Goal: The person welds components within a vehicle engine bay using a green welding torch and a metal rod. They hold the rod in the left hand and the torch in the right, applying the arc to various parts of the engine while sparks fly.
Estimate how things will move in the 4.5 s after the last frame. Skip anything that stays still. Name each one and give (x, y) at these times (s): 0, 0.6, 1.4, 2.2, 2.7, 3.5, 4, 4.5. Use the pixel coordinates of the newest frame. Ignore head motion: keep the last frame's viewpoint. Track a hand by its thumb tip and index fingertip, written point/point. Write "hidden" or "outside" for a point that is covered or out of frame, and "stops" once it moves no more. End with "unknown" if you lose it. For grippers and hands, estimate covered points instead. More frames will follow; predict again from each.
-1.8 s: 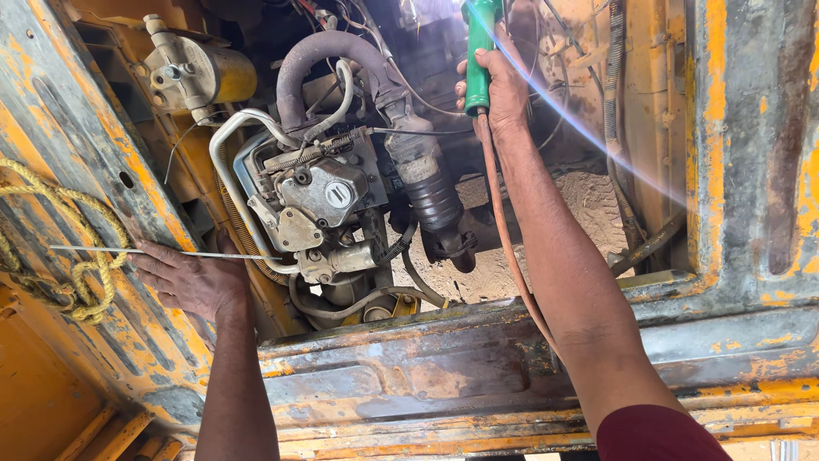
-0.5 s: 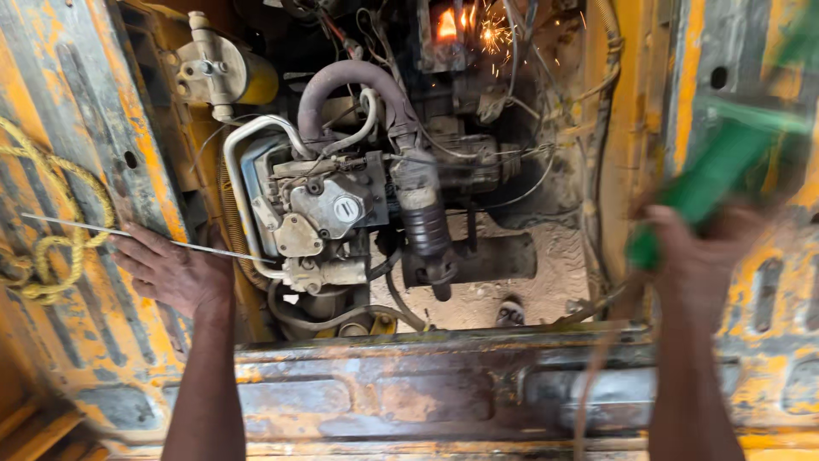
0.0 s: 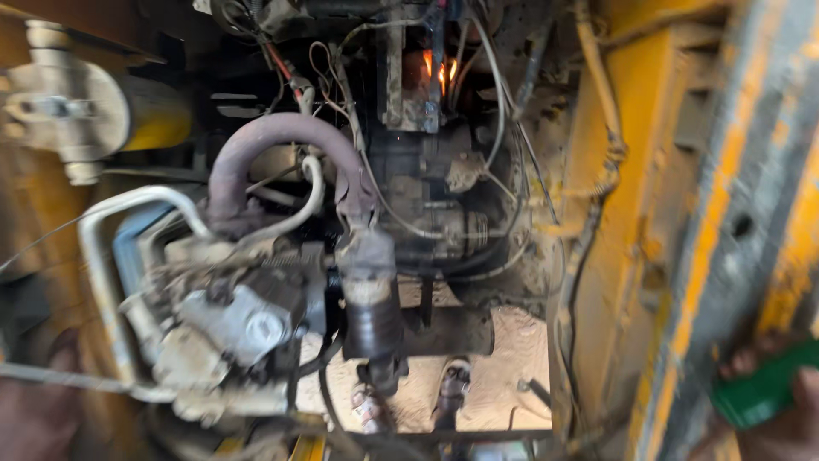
green welding torch: (774, 387) hidden hidden (787, 269) (730, 329) (387, 134) (388, 108) (393, 109)
thin metal welding rod: (32, 373) hidden hidden hidden (136, 220) (127, 228) (139, 228) (132, 232)
left hand: (116, 331)/(8, 342) (291, 225)/(242, 225) (271, 240)/(230, 247) unknown
right hand: (776, 354)/(760, 342) (745, 308)/(731, 304) (780, 288)/(761, 285) (785, 296)/outside (714, 333)/(776, 270) (414, 182)/(393, 105) (397, 139)/(389, 79) (401, 138)/(397, 74)

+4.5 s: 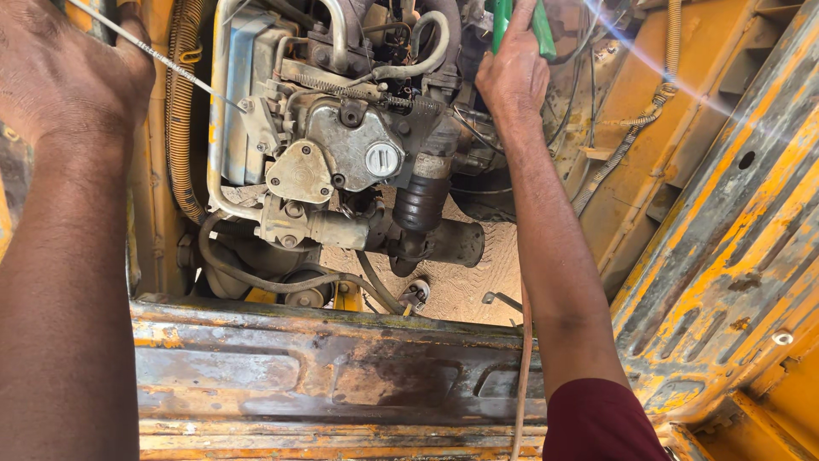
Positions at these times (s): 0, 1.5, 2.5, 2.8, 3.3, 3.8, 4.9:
green welding torch: (507, 20) (507, 17) (511, 16) (511, 17) (513, 17) (506, 13) (513, 43)
left hand: (127, 17)/(36, 22) (132, 30)/(22, 14) (130, 30)/outside (128, 34)/outside (125, 42)/outside (128, 35)/outside (130, 32)/(25, 10)
right hand: (491, 55)/outside (482, 60)/outside (497, 64)/outside (498, 63)/outside (502, 62)/outside (498, 60)/outside (503, 93)/(544, 27)

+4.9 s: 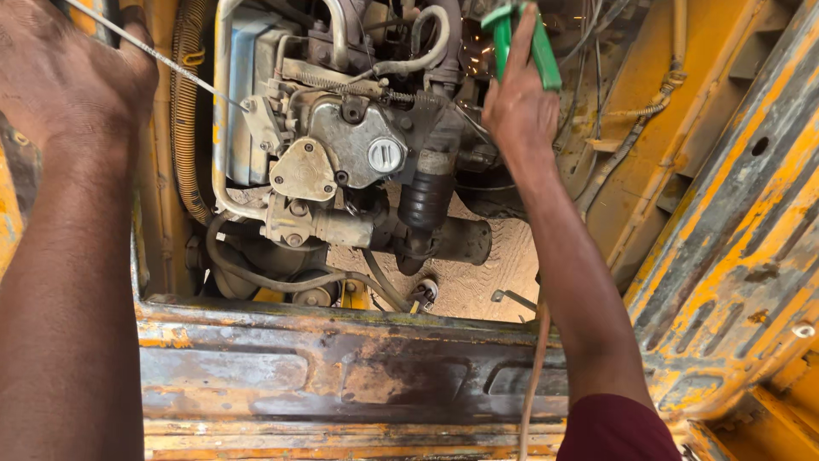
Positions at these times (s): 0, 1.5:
green welding torch: (509, 36) (504, 98)
left hand: (131, 37)/(30, 18) (113, 12)/(116, 54)
right hand: (501, 87)/(539, 19) (525, 137)/(521, 81)

